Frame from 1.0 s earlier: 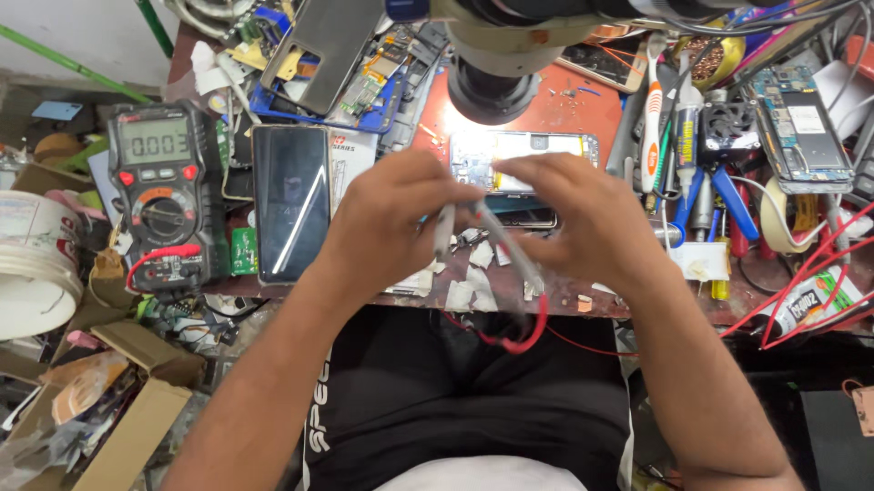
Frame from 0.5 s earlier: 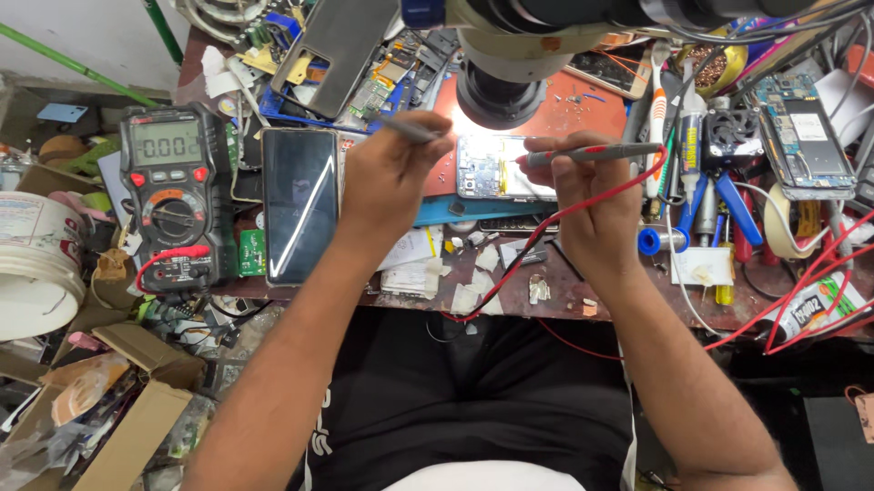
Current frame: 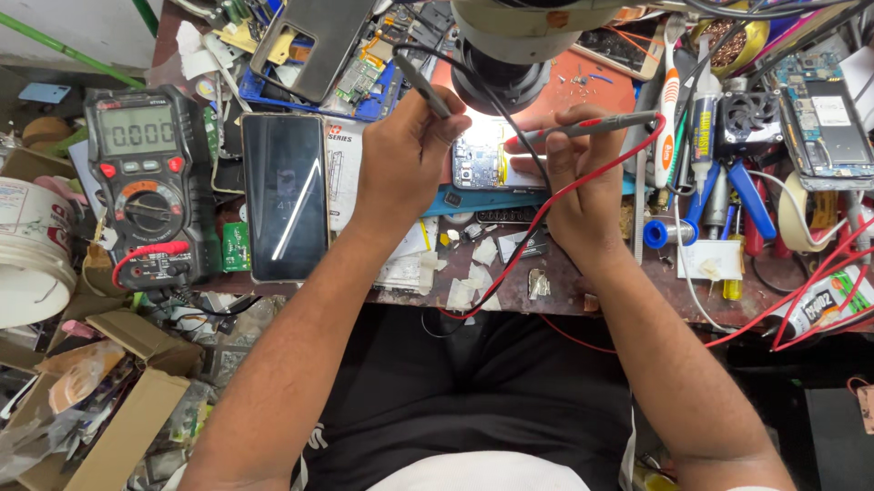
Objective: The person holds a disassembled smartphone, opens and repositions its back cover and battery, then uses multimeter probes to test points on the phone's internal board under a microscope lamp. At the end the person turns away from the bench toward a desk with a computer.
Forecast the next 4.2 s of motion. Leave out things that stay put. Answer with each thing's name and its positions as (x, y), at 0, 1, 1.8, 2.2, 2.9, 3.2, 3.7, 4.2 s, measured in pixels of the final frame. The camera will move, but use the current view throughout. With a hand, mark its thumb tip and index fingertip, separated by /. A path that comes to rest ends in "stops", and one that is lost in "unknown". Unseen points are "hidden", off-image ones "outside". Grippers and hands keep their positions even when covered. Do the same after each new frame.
grey multimeter probe with black lead: (426, 90) (449, 104) (480, 117) (480, 116) (477, 111) (483, 118) stops
grey multimeter probe with red lead: (584, 128) (579, 125) (550, 126) (539, 120) (526, 111) (530, 117) (522, 109) (521, 112)
left hand: (467, 117)/(453, 109) (480, 121)/(462, 114) (488, 141)/(473, 126) (487, 141)/(476, 127) (484, 141)/(485, 122) (486, 141)/(484, 127) stops
right hand: (555, 135)/(564, 116) (539, 135)/(559, 112) (523, 134)/(531, 116) (506, 134)/(519, 118) (513, 129)/(529, 116) (501, 122)/(515, 95) (498, 118)/(512, 93) (492, 126)/(511, 103)

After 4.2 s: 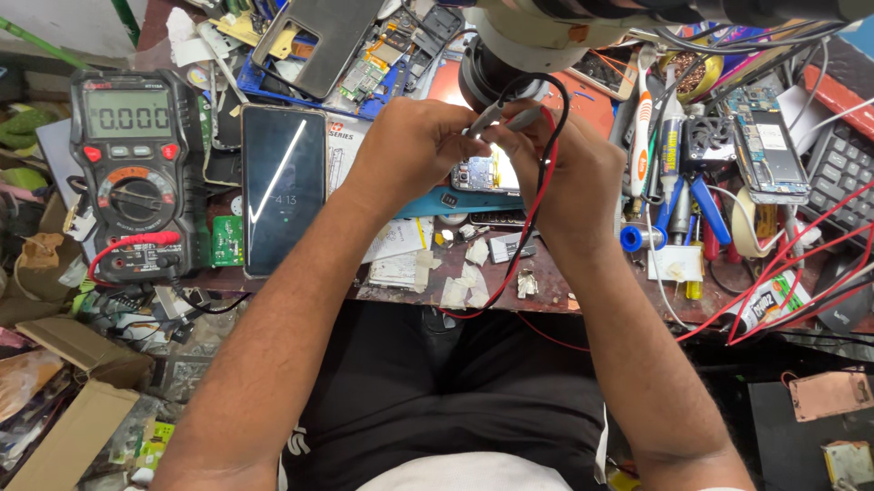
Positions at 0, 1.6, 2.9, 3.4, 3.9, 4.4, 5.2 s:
grey multimeter probe with black lead: (483, 120) hidden (456, 119) (456, 118) (457, 117) (467, 110) (466, 113)
grey multimeter probe with red lead: (520, 120) hidden (479, 120) (480, 117) (481, 114) (493, 108) (492, 110)
right hand: (493, 132)/(511, 111) (485, 188)/(502, 143) (500, 201)/(497, 172) stops

